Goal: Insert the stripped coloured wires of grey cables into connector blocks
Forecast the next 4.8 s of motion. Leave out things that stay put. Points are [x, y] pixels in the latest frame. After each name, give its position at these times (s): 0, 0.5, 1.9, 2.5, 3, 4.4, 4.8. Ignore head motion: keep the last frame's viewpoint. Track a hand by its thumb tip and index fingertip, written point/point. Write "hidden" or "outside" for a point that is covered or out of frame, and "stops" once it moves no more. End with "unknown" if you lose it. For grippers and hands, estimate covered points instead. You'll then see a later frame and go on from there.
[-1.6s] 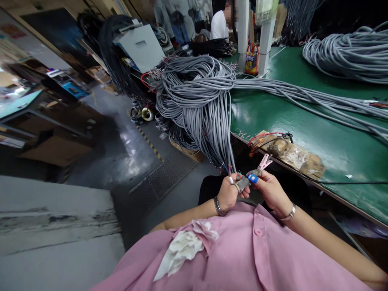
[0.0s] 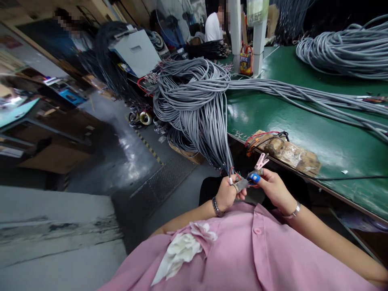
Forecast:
left hand: [246, 181]/[244, 188] [247, 180]/[244, 188] [253, 178]/[251, 185] [250, 172]/[249, 178] [252, 175]/[249, 181] [249, 174]/[246, 183] [258, 188]/[253, 192]
right hand: [253, 176]/[253, 178] [251, 177]/[250, 178] [274, 155]/[260, 162] [270, 158]/[260, 164] [274, 157]/[260, 161] [274, 159]/[262, 163] [253, 179]/[253, 181]

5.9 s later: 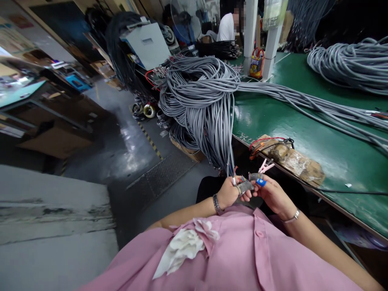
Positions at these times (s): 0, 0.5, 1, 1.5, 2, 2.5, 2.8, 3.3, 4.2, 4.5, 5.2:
grey cable end with coloured wires: [240, 179] [239, 180] [238, 176] [246, 175] [245, 178] [245, 174] [245, 176] [243, 183] [243, 182] [239, 174] [247, 173]
left hand: [252, 184]/[251, 192] [249, 181]/[249, 190] [246, 178]/[246, 185] [261, 178]/[259, 188] [257, 181]/[256, 190] [257, 175]/[257, 183] [258, 178]/[257, 185] [256, 188]/[253, 196] [255, 189]/[252, 194] [248, 176]/[247, 184] [258, 178]/[255, 184]
right hand: [257, 179]/[254, 183] [253, 180]/[255, 183] [263, 177]/[261, 180] [272, 163]/[262, 169] [280, 161]/[263, 168] [272, 163]/[264, 167] [272, 164]/[262, 164] [258, 183]/[258, 185] [254, 183]/[256, 185] [257, 181]/[259, 183] [273, 162]/[265, 166]

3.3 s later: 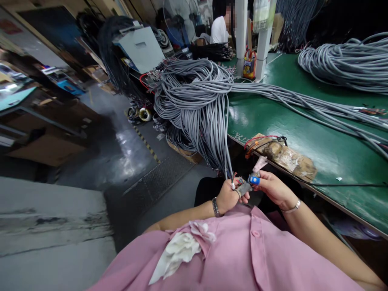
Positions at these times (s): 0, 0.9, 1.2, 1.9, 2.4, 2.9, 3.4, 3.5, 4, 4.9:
grey cable end with coloured wires: [239, 181] [238, 181] [234, 173] [243, 172] [239, 173] [241, 171] [236, 170] [235, 169] [239, 169] [241, 170]
left hand: [251, 186]/[248, 194] [250, 187]/[248, 192] [242, 175]/[243, 182] [252, 175]/[250, 182] [248, 178]/[247, 184] [251, 175]/[249, 182] [245, 174]/[242, 179] [246, 171]/[243, 176] [250, 172]/[247, 177] [251, 174]/[248, 180]
right hand: [253, 181]/[253, 182] [249, 181]/[251, 183] [252, 179]/[255, 181] [266, 159]/[259, 164] [267, 160]/[258, 166] [265, 160]/[259, 166] [270, 159]/[259, 164] [267, 159]/[259, 164] [268, 159]/[258, 162] [270, 160]/[257, 165]

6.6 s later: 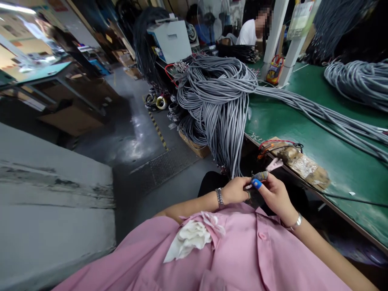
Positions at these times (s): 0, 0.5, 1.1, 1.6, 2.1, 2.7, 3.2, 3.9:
grey cable end with coloured wires: [247, 184] [260, 186] [260, 179] [261, 176] [261, 175] [259, 180] [261, 176] [263, 174]
left hand: [255, 195]/[256, 191] [269, 192]/[263, 197] [266, 185]/[261, 190] [265, 180]/[259, 184] [265, 180]/[263, 183] [260, 182]/[256, 186] [260, 177]/[263, 181] [262, 174]/[265, 179]
right hand: [255, 184]/[255, 182] [269, 189]/[268, 189] [267, 182]/[267, 184] [287, 167]/[271, 170] [283, 161]/[272, 162] [283, 163]/[272, 166] [283, 164]/[271, 164] [283, 162]/[273, 161]

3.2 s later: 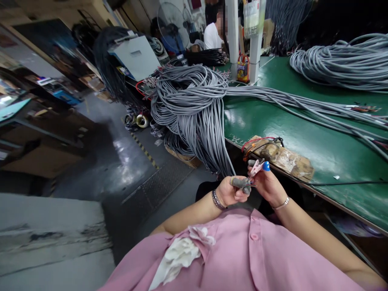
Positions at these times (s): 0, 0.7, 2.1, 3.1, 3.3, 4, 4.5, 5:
grey cable end with coloured wires: [246, 182] [247, 179] [244, 180] [244, 186] [243, 186] [246, 179] [245, 185] [246, 192]
left hand: [244, 184]/[248, 187] [247, 179]/[250, 184] [248, 182]/[247, 187] [250, 191]/[246, 196] [249, 190]/[246, 196] [249, 183]/[248, 188] [250, 187]/[247, 194] [255, 198]/[251, 202]
right hand: [265, 164]/[254, 166] [264, 162]/[256, 162] [264, 162]/[255, 164] [249, 185]/[250, 187] [248, 185]/[249, 187] [263, 162]/[256, 169] [263, 170]/[253, 178] [253, 194]/[249, 190]

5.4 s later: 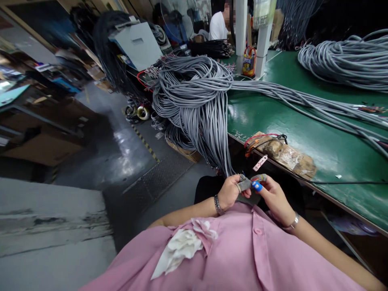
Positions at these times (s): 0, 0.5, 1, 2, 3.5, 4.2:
left hand: [251, 182]/[250, 189] [246, 181]/[244, 187] [243, 177]/[242, 182] [246, 179]/[244, 185] [253, 177]/[251, 182] [254, 175]/[252, 180]
right hand: [256, 184]/[255, 183] [251, 180]/[251, 181] [253, 179]/[252, 181] [250, 176]/[250, 178] [273, 157]/[258, 163] [269, 160]/[257, 167]

